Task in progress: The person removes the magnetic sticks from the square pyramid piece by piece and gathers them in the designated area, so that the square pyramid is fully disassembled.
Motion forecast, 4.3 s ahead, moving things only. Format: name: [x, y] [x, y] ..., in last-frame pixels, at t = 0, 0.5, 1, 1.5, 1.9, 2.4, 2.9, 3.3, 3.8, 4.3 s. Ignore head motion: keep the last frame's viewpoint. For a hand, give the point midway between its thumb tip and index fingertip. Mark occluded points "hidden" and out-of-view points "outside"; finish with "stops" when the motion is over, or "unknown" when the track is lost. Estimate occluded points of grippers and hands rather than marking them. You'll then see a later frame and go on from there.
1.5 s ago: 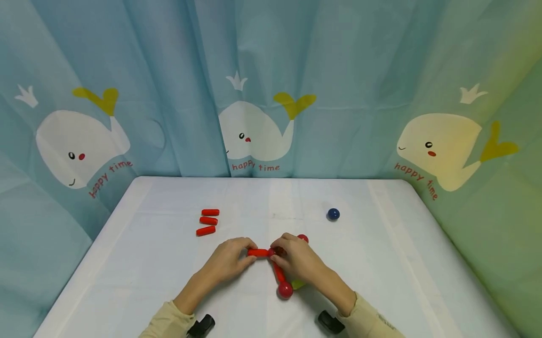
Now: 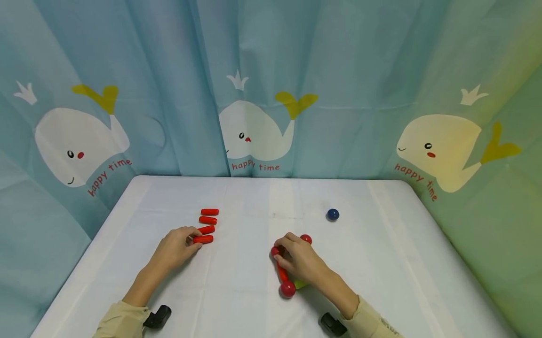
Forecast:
red magnetic stick: [282, 272] [282, 276] [283, 292] [283, 295] [283, 298] [276, 297] [275, 297] stops
red magnetic stick: hidden hidden hidden [272, 262] [272, 266] [270, 264] [269, 264] [269, 263] [264, 269] [259, 276]
yellow-green magnetic stick: hidden hidden [300, 256] [292, 261] [287, 258] [290, 262] [290, 262] [290, 263] [293, 265] [283, 249]
red magnetic ball: [306, 240] [302, 241] [287, 245] [276, 252] [276, 252] [277, 251] [276, 251] [276, 251] hidden hidden
red magnetic ball: [275, 253] [274, 256] [267, 273] [265, 288] [265, 288] [260, 286] [260, 285] [258, 286] stops
red magnetic ball: [287, 289] [289, 293] [296, 304] [298, 307] [300, 309] [292, 311] [291, 310] stops
red magnetic ball: hidden hidden [315, 268] [308, 269] [307, 271] [306, 272] [305, 272] [304, 273] [305, 275] [310, 276]
left hand: [211, 242] [213, 242] [255, 250] [282, 265] [282, 271] [281, 269] [280, 269] [287, 261] [301, 267] [295, 256]
right hand: [286, 254] [283, 258] [278, 275] [275, 290] [290, 276] [303, 265] [311, 273] [312, 275] [313, 278] [318, 279]

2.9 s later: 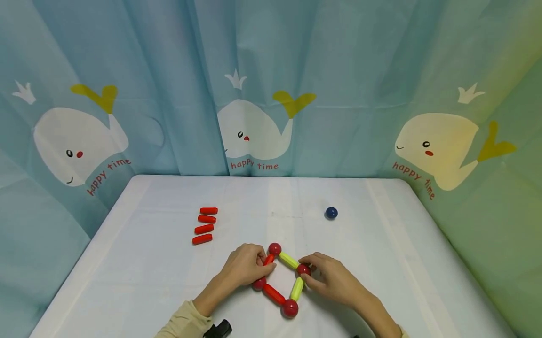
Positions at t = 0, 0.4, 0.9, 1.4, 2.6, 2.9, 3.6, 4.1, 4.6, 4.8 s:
red magnetic stick: [268, 262] [268, 261] [263, 267] [258, 274] [256, 254] [255, 252] [254, 249] stops
yellow-green magnetic stick: [289, 260] [288, 261] [291, 263] [282, 247] [277, 247] [277, 245] [276, 243] stops
yellow-green magnetic stick: [296, 289] [296, 289] [295, 291] [299, 290] [292, 278] [290, 277] [288, 274] stops
red magnetic ball: [274, 249] [275, 250] hidden hidden [263, 240] [262, 238] stops
red magnetic ball: [258, 283] [257, 284] [256, 284] [254, 284] [245, 269] [245, 267] [244, 263] stops
red magnetic ball: [290, 308] [288, 308] [286, 309] [286, 305] [278, 299] [278, 298] [273, 295] stops
red magnetic ball: [303, 270] [303, 271] [304, 273] [309, 274] [304, 267] [304, 266] [306, 257] [339, 230] [342, 222] [342, 220]
left hand: [279, 267] [286, 259] [300, 265] [294, 254] [304, 280] [303, 281] [300, 279] stops
right hand: [310, 270] [311, 273] [312, 275] [317, 277] [313, 271] [313, 269] [318, 259] [349, 231] [352, 223] [353, 222]

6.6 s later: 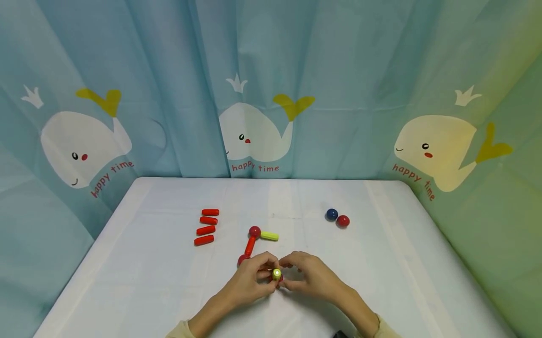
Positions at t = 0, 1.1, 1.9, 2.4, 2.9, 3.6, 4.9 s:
red magnetic stick: [250, 246] [261, 241] [263, 240] stops
yellow-green magnetic stick: [269, 236] [281, 233] [284, 234] stops
yellow-green magnetic stick: [277, 274] [267, 274] [266, 275] [255, 272] [211, 250] [201, 244] [200, 243]
red magnetic ball: [255, 232] [267, 228] [270, 228] stops
red magnetic ball: [243, 260] [255, 254] [255, 253] [261, 252] stops
red magnetic ball: [278, 282] [284, 274] [284, 274] [291, 270] [293, 271] [293, 271] [291, 275]
left hand: [289, 276] [277, 277] [277, 280] [264, 276] [220, 254] [209, 248] [248, 256]
right hand: [290, 275] [292, 278] [292, 278] [299, 274] stops

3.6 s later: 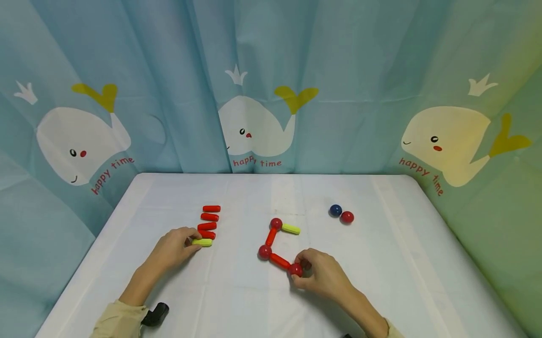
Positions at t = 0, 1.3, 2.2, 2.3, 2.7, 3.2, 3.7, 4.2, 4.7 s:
red magnetic stick: [271, 238] [269, 239] [268, 237] [268, 237] [258, 242] [253, 248] stops
yellow-green magnetic stick: [290, 229] [289, 230] [286, 232] [286, 232] [273, 232] [265, 234] stops
red magnetic ball: [276, 224] [275, 226] [270, 227] [270, 227] [258, 233] [251, 240] stops
red magnetic ball: [296, 269] [293, 274] [292, 274] [291, 274] [293, 271] [296, 263] [334, 238] [348, 231] [351, 225]
left hand: [210, 246] [249, 255] [290, 268] [289, 268] [290, 271] stops
right hand: [304, 274] [301, 276] [301, 277] [301, 278] [303, 275] [309, 265] [344, 239] [360, 231] [363, 225]

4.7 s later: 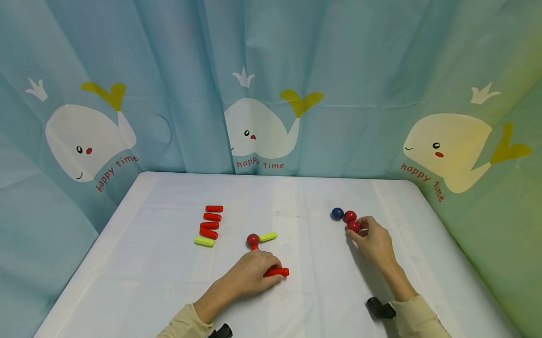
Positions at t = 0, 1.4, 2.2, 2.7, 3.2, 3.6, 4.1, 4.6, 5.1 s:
red magnetic stick: [279, 271] [282, 272] [286, 273] [288, 269] [268, 271] [261, 269] [260, 266] [257, 268] [228, 257]
red magnetic stick: [255, 249] [257, 249] [262, 250] [269, 251] [269, 251] [268, 250] [273, 249] [275, 248] [277, 247]
yellow-green magnetic stick: [268, 237] [270, 237] [275, 239] [277, 236] [276, 231] [276, 230] [288, 234] [289, 232] [292, 231]
red magnetic ball: [253, 240] [256, 241] [261, 242] [265, 243] [262, 238] [263, 236] [273, 234] [274, 233] [277, 232]
left hand: [292, 275] [294, 275] [300, 274] [304, 273] [280, 274] [274, 272] [274, 269] [271, 270] [244, 262]
right hand: [365, 228] [365, 230] [362, 231] [341, 238] [306, 262] [287, 270] [286, 270] [288, 269] [290, 267]

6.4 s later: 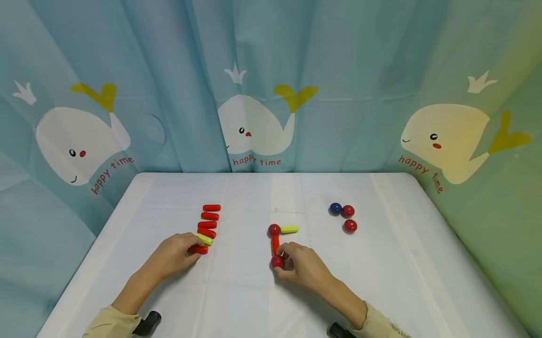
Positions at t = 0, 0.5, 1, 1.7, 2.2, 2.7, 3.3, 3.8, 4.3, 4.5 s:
red magnetic stick: [275, 245] [275, 245] [273, 250] [271, 261] [276, 266] stops
yellow-green magnetic stick: [290, 229] [290, 229] [284, 232] [268, 237] [267, 240] [264, 240] [263, 241] [258, 245] hidden hidden
red magnetic ball: [274, 230] [274, 230] [269, 235] hidden hidden hidden hidden [264, 269] stops
red magnetic ball: [277, 262] [277, 263] [278, 267] [287, 273] [292, 274] [293, 272] [294, 270] [296, 267] [296, 260] [296, 258]
left hand: [212, 252] [216, 251] [252, 259] [281, 260] [288, 266] stops
right hand: [288, 266] [287, 265] [287, 271] [295, 277] [300, 279] [301, 275] [302, 274] [305, 271] [306, 264] [305, 262]

